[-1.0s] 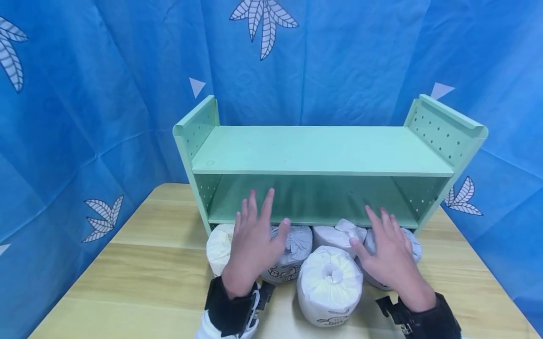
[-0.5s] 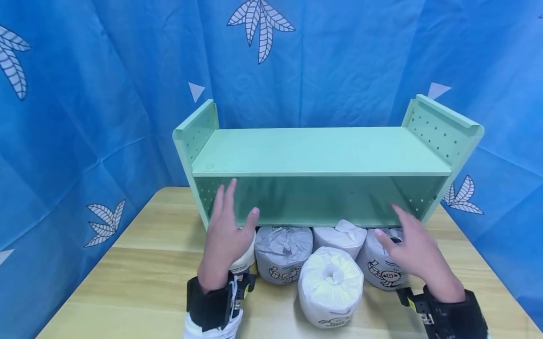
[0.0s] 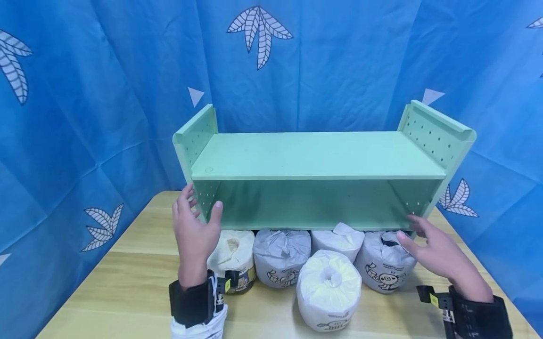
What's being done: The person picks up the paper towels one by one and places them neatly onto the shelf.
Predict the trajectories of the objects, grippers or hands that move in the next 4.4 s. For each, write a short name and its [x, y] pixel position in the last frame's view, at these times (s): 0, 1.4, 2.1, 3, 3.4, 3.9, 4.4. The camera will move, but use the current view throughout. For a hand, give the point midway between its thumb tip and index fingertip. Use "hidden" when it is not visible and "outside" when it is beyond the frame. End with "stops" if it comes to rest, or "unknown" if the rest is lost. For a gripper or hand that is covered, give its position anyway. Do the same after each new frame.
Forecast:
right hand: [397, 225] [397, 254] [389, 257] [387, 257] [389, 257] [391, 258] [394, 258]

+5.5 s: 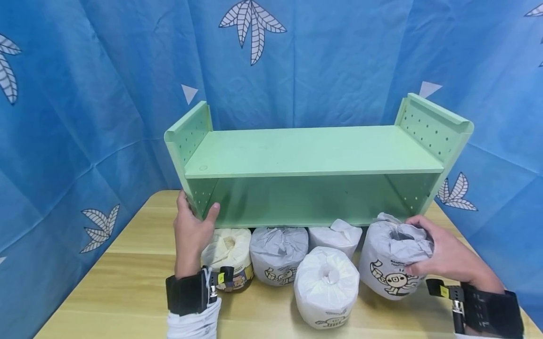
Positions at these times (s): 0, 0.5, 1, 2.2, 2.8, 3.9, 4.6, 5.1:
grey-wrapped paper roll with cartoon print: [395, 257] [396, 250] [396, 245] [396, 237] [398, 232] [400, 222] [397, 215] [394, 214]
right hand: [399, 251] [402, 245] [402, 241] [403, 233] [406, 228] [410, 221] [405, 214] [400, 209]

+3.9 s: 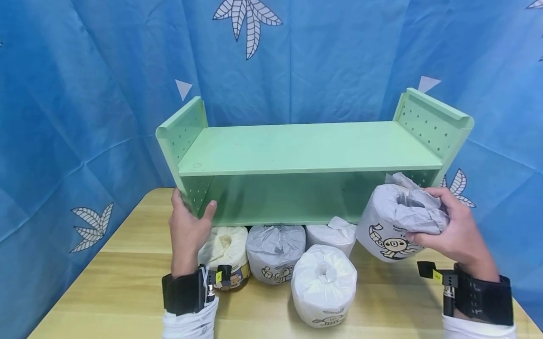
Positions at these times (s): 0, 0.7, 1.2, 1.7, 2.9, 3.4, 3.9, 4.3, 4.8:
grey-wrapped paper roll with cartoon print: [399, 219] [395, 213] [392, 211] [388, 210] [376, 202] [373, 199] [369, 197] [367, 197] [364, 195]
right hand: [409, 219] [404, 211] [399, 207] [397, 204] [385, 192] [380, 186] [379, 179] stops

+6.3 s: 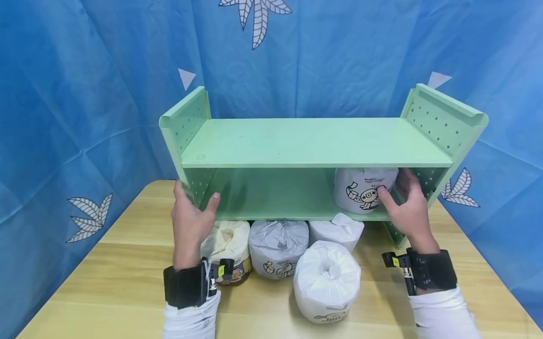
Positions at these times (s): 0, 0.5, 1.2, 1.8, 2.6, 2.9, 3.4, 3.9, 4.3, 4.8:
white-wrapped paper roll with loose flap: [336, 232] [336, 232] [336, 232] [336, 232] [336, 232] [336, 233] [338, 234] [341, 239] [343, 243] [344, 243]
right hand: [387, 176] [385, 189] [360, 234] [353, 234] [337, 231] [333, 232] [336, 234] [343, 240] [347, 241] [350, 242]

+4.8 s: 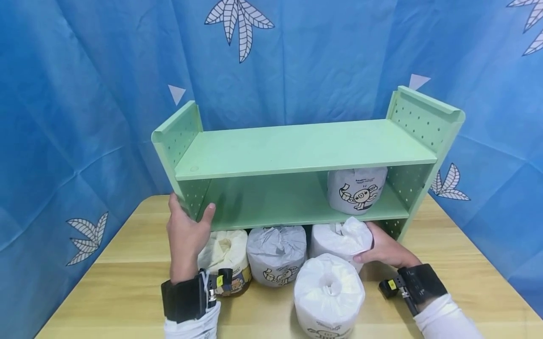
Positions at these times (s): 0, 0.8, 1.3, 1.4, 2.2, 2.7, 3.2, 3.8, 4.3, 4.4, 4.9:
white-wrapped paper roll with loose flap: [341, 244] [342, 247] [342, 247] [343, 247] [345, 249] [347, 250] stops
right hand: [347, 243] [347, 239] [348, 239] [349, 240] [351, 243] [353, 244] [354, 246] [356, 248] stops

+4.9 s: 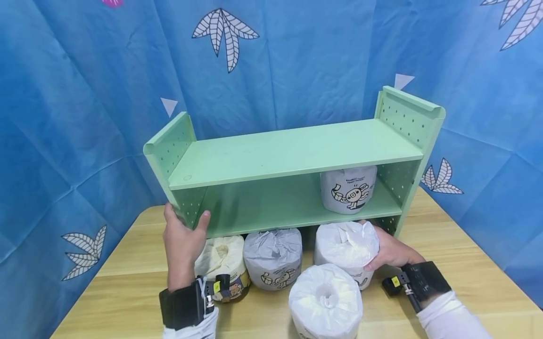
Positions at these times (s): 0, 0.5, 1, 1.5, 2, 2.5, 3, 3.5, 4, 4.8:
white-wrapped paper roll with loose flap: [345, 253] [345, 254] [345, 254] [347, 253] [350, 254] [354, 251] [354, 250] [356, 246] [357, 243] [356, 240]
right hand: [353, 251] [353, 252] [352, 250] [353, 250] [356, 249] [364, 245] [365, 244] [368, 240] [369, 237] [366, 233]

